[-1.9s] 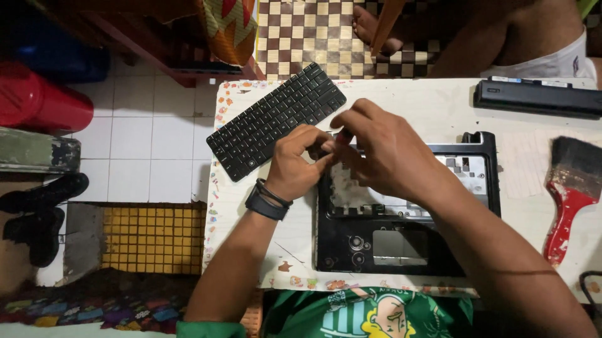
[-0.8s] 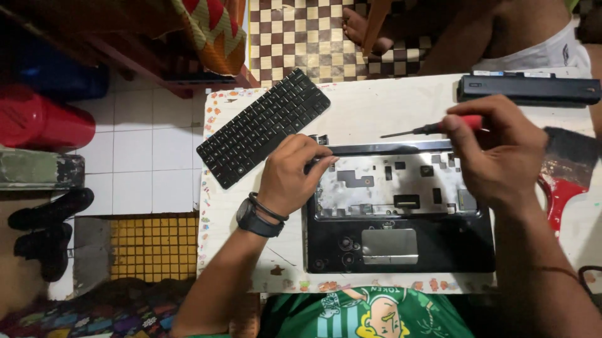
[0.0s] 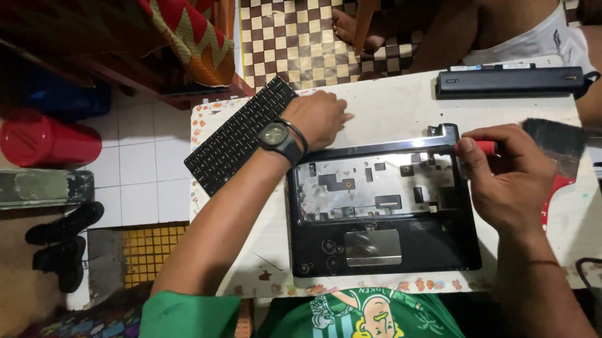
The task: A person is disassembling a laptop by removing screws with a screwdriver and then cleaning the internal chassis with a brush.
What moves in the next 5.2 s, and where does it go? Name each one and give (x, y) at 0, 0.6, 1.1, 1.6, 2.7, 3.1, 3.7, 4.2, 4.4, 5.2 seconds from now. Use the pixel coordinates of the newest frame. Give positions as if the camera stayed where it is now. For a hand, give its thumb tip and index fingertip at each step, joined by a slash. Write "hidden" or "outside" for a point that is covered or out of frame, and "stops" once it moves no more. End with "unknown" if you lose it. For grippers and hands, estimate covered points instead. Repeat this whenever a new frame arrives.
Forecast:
red-handled screwdriver: (475, 147) (472, 182) (493, 197) (493, 229) (420, 212) (418, 212) (411, 213) (384, 216) (384, 213) (408, 215)
black laptop top cover with touchpad: (382, 205) (380, 205) (386, 203) (327, 193) (260, 181) (265, 184) (272, 187) (275, 189) stops
left hand: (353, 114)/(333, 119) (355, 158)/(346, 149) (349, 149)/(334, 153) (266, 133)/(262, 156) (188, 167)/(189, 198) (194, 169)/(195, 199) (203, 169)/(199, 200) (206, 170)/(205, 198) stops
right hand: (464, 136)/(466, 139) (495, 167)/(493, 171) (542, 187)/(522, 186) (548, 219)/(519, 216) (426, 209)/(432, 205) (423, 210)/(430, 205) (400, 207)/(410, 209) (388, 222)/(392, 212) (394, 215)/(396, 210) (394, 219)/(399, 192)

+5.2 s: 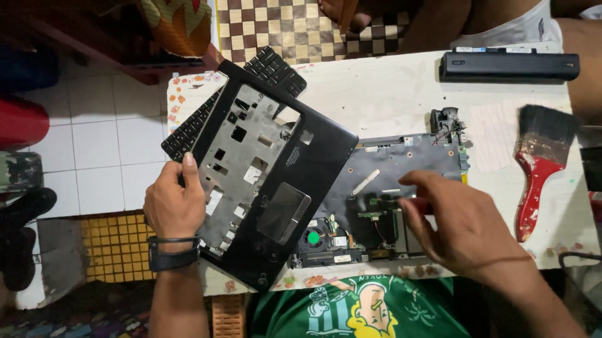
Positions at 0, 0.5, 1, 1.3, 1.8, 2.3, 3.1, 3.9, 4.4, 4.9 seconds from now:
red-handled screwdriver: (414, 203) (417, 205) (418, 205) (416, 204) (431, 200) (543, 197) (583, 192) (491, 175) (475, 186) (468, 191)
black laptop top cover with touchpad: (267, 177) (267, 177) (266, 177) (266, 176) (265, 179) (298, 182) (384, 189) (390, 188) (385, 192) (380, 194)
left hand: (188, 157)/(184, 189) (188, 157)/(184, 190) (188, 157)/(183, 189) (188, 157)/(184, 190) (187, 157)/(183, 190) (219, 155)/(206, 179) (377, 128)/(342, 136) (325, 230)/(295, 189) (331, 235)/(299, 196) (364, 275)/(322, 201)
right hand: (400, 207)/(403, 179) (419, 225)/(417, 188) (419, 221)/(421, 187) (422, 220)/(419, 190) (445, 198)/(443, 187) outside/(591, 193) outside (532, 161)/(516, 168) (518, 171)/(502, 178) (513, 177)/(497, 182)

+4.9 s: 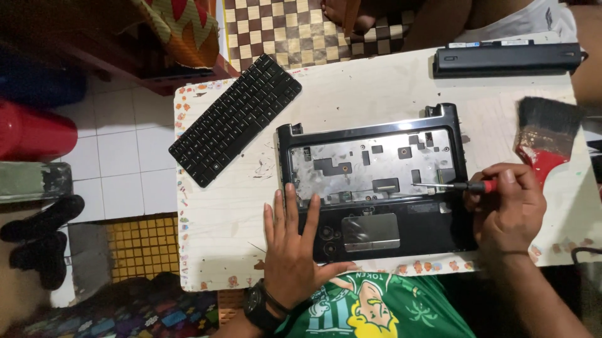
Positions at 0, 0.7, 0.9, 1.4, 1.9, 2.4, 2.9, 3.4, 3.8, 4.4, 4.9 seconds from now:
red-handled screwdriver: (463, 186) (435, 196) (428, 196) (408, 196) (389, 202) (386, 201) (394, 202) (381, 203) (386, 205) (385, 200) (381, 199)
left hand: (359, 270)/(315, 197) (360, 270)/(314, 200) (360, 271)/(315, 200) (359, 272)/(314, 199) (358, 272)/(313, 200) (356, 271)/(313, 201) (366, 267)/(315, 194) (365, 213)/(382, 204) (379, 214)/(402, 181) (381, 205)/(386, 198) (377, 205)/(387, 196)
right hand: (506, 169)/(491, 176) (452, 198)/(451, 188) (433, 201)/(433, 189) (414, 200)/(413, 190) (377, 196)/(408, 207) (391, 220)/(391, 188) (376, 222)/(418, 213) (386, 223)/(382, 197) (387, 226)/(381, 202) (385, 215)/(396, 203) (382, 217)/(388, 196)

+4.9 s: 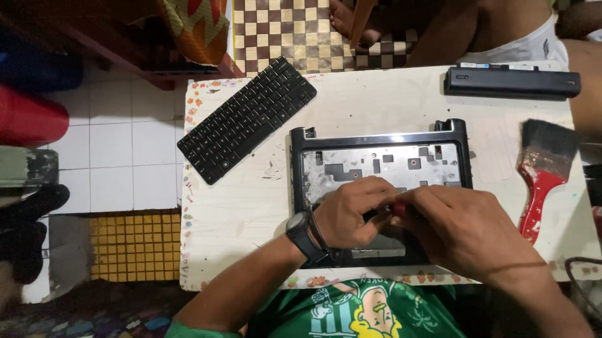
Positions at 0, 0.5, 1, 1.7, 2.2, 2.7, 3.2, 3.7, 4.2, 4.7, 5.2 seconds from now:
red-handled screwdriver: (397, 208) (399, 207) (410, 204) (404, 208) (409, 205) (407, 205) (419, 211) (413, 215) (405, 209) (410, 213) (407, 204)
left hand: (392, 214)/(402, 205) (397, 217)/(408, 202) (379, 196)/(397, 184) (381, 204)/(396, 191) (368, 180)/(380, 173) (317, 138)/(325, 133) (253, 114)/(261, 108) (309, 135)/(311, 130) (402, 223)/(403, 204) (400, 220)/(410, 201) (396, 215)/(410, 188)
right hand: (398, 226)/(404, 205) (392, 221)/(405, 213) (395, 214)/(426, 209) (388, 227)/(430, 217) (415, 224)/(408, 205) (408, 224)/(409, 201) (421, 233)/(428, 209) (407, 236)/(449, 237) (392, 229)/(424, 219) (396, 235)/(438, 225) (401, 233)/(418, 205)

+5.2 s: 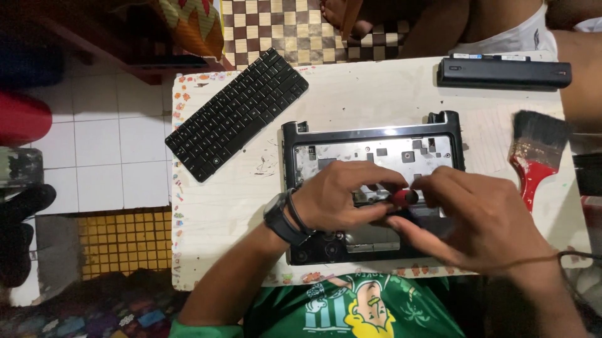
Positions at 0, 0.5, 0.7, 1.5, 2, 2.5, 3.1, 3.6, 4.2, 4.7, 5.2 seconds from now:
red-handled screwdriver: (401, 197) (404, 197) (409, 199) (436, 190) (423, 191) (413, 188) (412, 190) (401, 200) (393, 200) (397, 195) (393, 193)
left hand: (390, 208)/(403, 180) (393, 206)/(406, 181) (395, 208)/(404, 176) (366, 231)/(361, 191) (365, 226)/(363, 190) (366, 228)/(363, 190) (367, 227)/(363, 191) (372, 225)/(364, 191) (392, 221)/(396, 194) (397, 220)/(403, 191) (373, 200)/(390, 191)
right hand: (395, 227)/(412, 197) (404, 215)/(401, 187) (409, 214)/(410, 191) (443, 188)/(451, 185) (427, 192)/(434, 187) (416, 188)/(423, 181) (419, 190)/(426, 181) (396, 216)/(413, 197) (394, 217)/(409, 209) (397, 208)/(411, 200) (399, 212)/(390, 172)

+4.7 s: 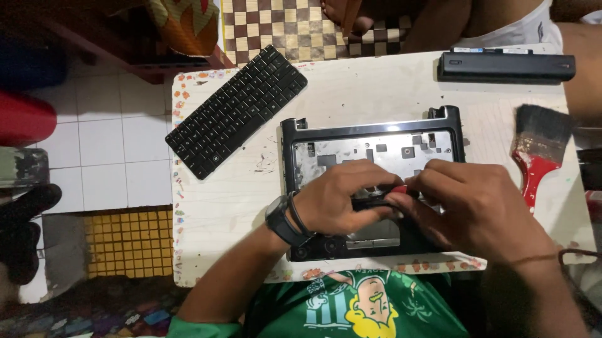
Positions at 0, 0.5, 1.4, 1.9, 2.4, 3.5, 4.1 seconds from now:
red-handled screwdriver: (395, 191) (392, 188) (400, 188) (400, 190) (409, 199) (401, 196) (396, 195)
left hand: (395, 215)/(402, 186) (372, 196)/(388, 187) (392, 194)/(400, 183) (389, 197)/(403, 178) (392, 206)/(410, 192) (389, 202)/(401, 195) (389, 206)/(386, 205)
right hand: (395, 203)/(409, 196) (397, 208)/(388, 167) (408, 206)/(401, 177) (395, 209)/(424, 195) (396, 208)/(420, 177) (375, 185)/(419, 201) (369, 202)/(420, 207)

